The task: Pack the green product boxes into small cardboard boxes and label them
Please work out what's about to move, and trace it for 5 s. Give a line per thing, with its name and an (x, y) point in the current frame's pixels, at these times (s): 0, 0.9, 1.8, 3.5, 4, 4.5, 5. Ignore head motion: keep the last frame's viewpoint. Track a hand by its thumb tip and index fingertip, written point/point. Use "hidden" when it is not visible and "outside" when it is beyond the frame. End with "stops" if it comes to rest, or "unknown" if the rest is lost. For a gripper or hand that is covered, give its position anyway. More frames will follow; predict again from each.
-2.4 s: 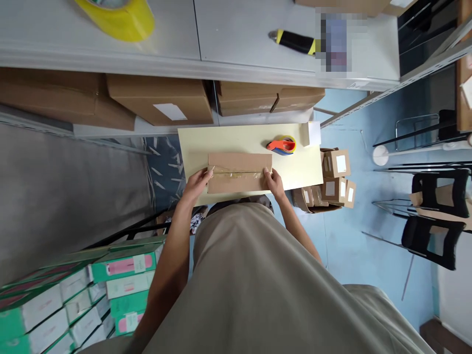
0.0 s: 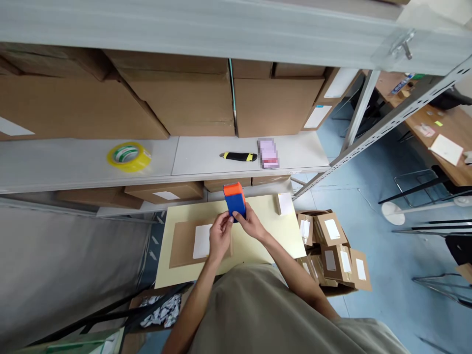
orange and blue tape dispenser: (235, 200) (191, 154) (201, 154) stops
white label with yellow corner: hidden hidden (284, 202) (292, 203) (290, 219) (290, 220) (288, 214)
left hand: (231, 216)/(232, 212) (232, 211)/(232, 206) (285, 215)/(281, 210) (291, 215)/(294, 215) (280, 227)/(282, 211) (278, 223)/(280, 211) (283, 226)/(283, 212)
right hand: (232, 211)/(236, 210) (193, 172)/(193, 155) (290, 210)/(289, 209) unknown

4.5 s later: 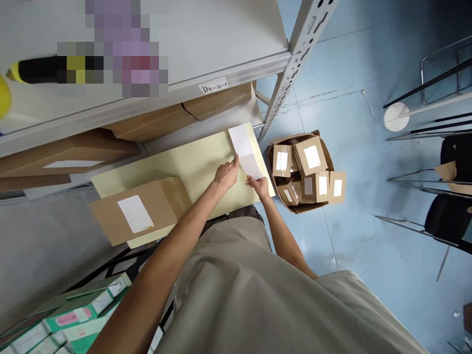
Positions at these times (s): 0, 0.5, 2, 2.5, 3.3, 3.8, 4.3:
white label with yellow corner: (250, 165) (247, 158) (78, 277) outside outside outside outside
left hand: (233, 173)/(236, 155) (240, 175)/(241, 156) (61, 291)/(101, 260) outside/(21, 299) outside outside outside
right hand: (246, 175)/(247, 180) (254, 180)/(256, 185) (62, 308)/(74, 275) outside/(5, 321) outside outside outside

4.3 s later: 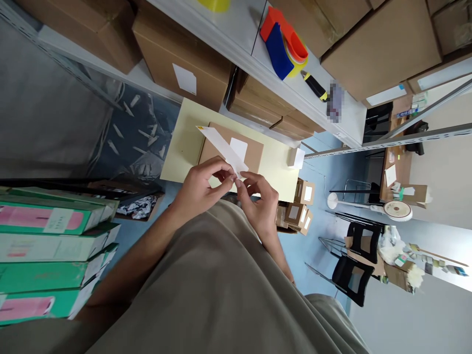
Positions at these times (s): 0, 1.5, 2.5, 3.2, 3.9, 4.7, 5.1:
white label with yellow corner: (223, 150) (246, 153) (235, 162) (221, 169) (237, 155) stops
left hand: (236, 177)/(233, 179) (201, 127)/(195, 134) (227, 160)/(218, 162) (225, 165)/(218, 165) (229, 151)/(227, 152) stops
right hand: (238, 181)/(238, 175) (255, 161)/(252, 169) (246, 164)/(244, 168) (228, 183)/(223, 186) (245, 154)/(245, 162) (241, 158)/(241, 162) (241, 158)/(241, 163)

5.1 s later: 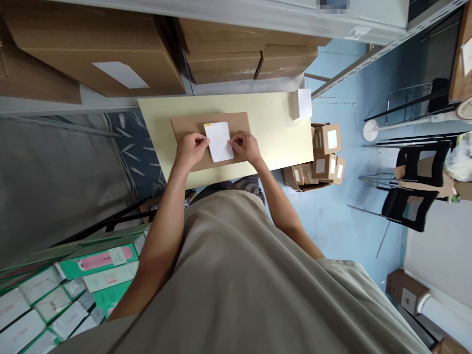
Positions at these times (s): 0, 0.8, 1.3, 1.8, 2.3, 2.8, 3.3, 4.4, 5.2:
left hand: (208, 141)/(208, 141) (208, 140)/(209, 142) (209, 140)/(211, 142) (209, 140)/(211, 142) (207, 140)/(211, 141) (207, 138)/(209, 142) (200, 135)/(202, 135) (195, 134)/(202, 136) (197, 137)/(202, 137)
right hand: (228, 140)/(231, 144) (229, 139)/(232, 145) (223, 174)/(225, 156) (214, 159)/(219, 139) (211, 149)/(218, 131) (211, 154)/(210, 135) (205, 144)/(203, 125) (207, 168)/(210, 146) (211, 165)/(213, 148)

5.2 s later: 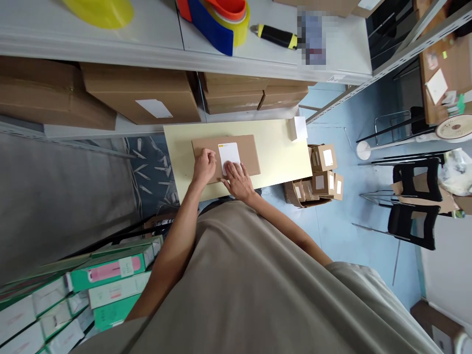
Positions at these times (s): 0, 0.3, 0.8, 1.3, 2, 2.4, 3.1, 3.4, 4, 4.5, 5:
small brown cardboard box: (226, 158) (226, 158) (226, 159) (237, 157) (312, 179) (335, 182) (321, 158) (318, 158) (312, 161) stops
white label with yellow corner: (229, 157) (229, 157) (230, 159) (244, 149) (334, 175) (355, 180) hidden hidden hidden hidden hidden
left hand: (211, 154)/(215, 154) (210, 155)/(215, 154) (196, 172)/(190, 166) (214, 174)/(206, 170) (309, 166)/(300, 156) (338, 168)/(329, 163) (329, 156)/(323, 152) (321, 163)/(317, 159) (313, 168)/(305, 167) (267, 202)/(261, 192) (147, 349)/(149, 329)
right hand: (222, 178)/(224, 163) (224, 163)/(222, 152) (249, 175)/(255, 165) (263, 174)/(263, 168) (336, 200)/(323, 199) (354, 202)/(338, 203) (335, 168)/(325, 169) (327, 166)/(320, 168) (328, 158)/(318, 158) (295, 179)/(284, 168) (169, 287)/(163, 267)

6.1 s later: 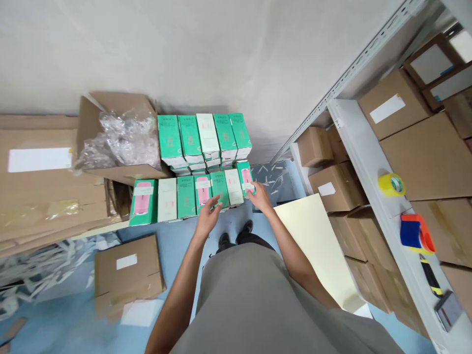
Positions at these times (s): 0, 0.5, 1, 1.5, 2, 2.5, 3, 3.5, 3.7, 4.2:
green product box with pink bottle picture: (246, 178) (245, 176) (247, 176) (254, 185) (290, 228) (315, 267) (343, 269) (356, 273) (361, 274) (374, 288)
left hand: (221, 203)/(221, 197) (235, 202)/(233, 197) (241, 209)/(237, 204) (242, 220)/(238, 214) (288, 248)/(280, 229) (302, 279)/(303, 255) (326, 275)/(324, 253) (339, 276)/(336, 256) (344, 276)/(340, 256) (344, 279)/(346, 262)
right hand: (247, 190)/(247, 183) (245, 191)/(247, 182) (244, 193)/(251, 183) (253, 200)/(260, 193) (277, 250)/(291, 244) (357, 268)/(354, 254) (382, 281)/(370, 265) (396, 287)/(382, 275) (399, 290)/(389, 280) (416, 318)/(430, 308)

